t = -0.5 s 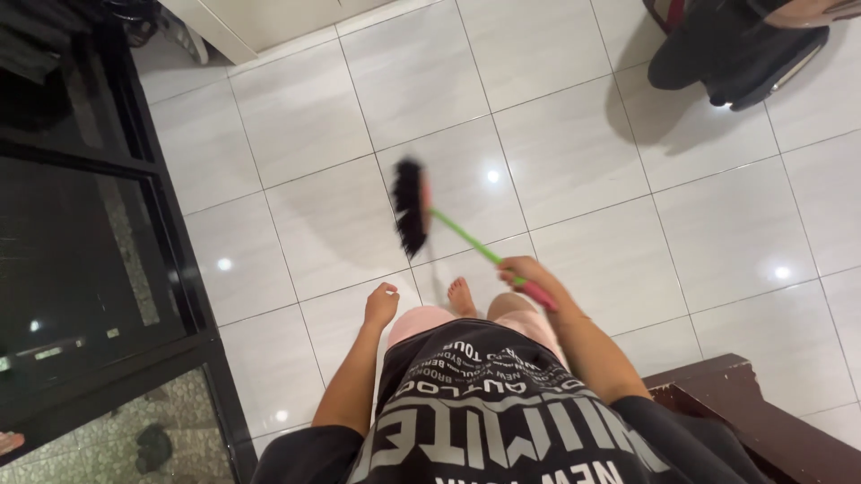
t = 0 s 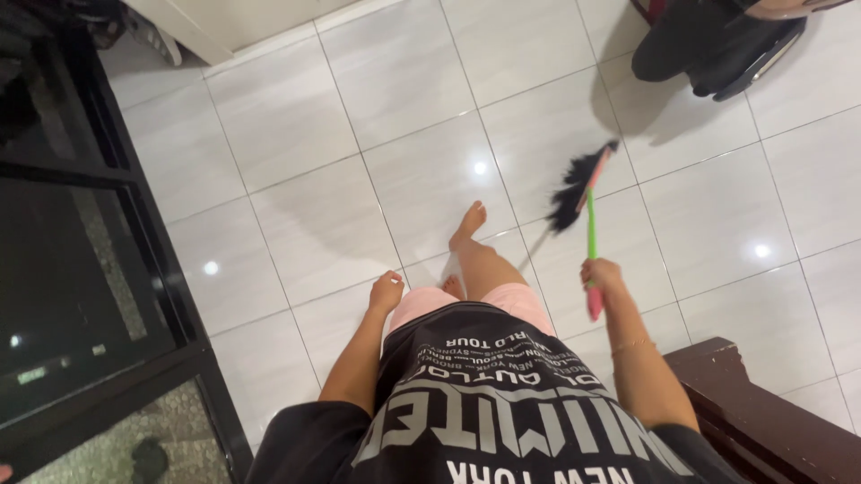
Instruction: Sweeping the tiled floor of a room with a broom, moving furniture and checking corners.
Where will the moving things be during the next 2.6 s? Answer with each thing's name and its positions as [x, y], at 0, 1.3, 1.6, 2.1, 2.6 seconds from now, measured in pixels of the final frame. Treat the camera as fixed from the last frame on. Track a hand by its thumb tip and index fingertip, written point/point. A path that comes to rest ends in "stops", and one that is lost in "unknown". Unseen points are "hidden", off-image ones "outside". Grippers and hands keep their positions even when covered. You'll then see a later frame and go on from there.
green-handled broom with black bristles: [591, 215] [568, 57] outside outside outside
left hand: [401, 282]/[399, 279] [435, 114]/[427, 119] [432, 73]/[429, 75] outside outside
right hand: [584, 264]/[584, 266] [590, 125]/[592, 126] [594, 58]/[599, 60] outside outside

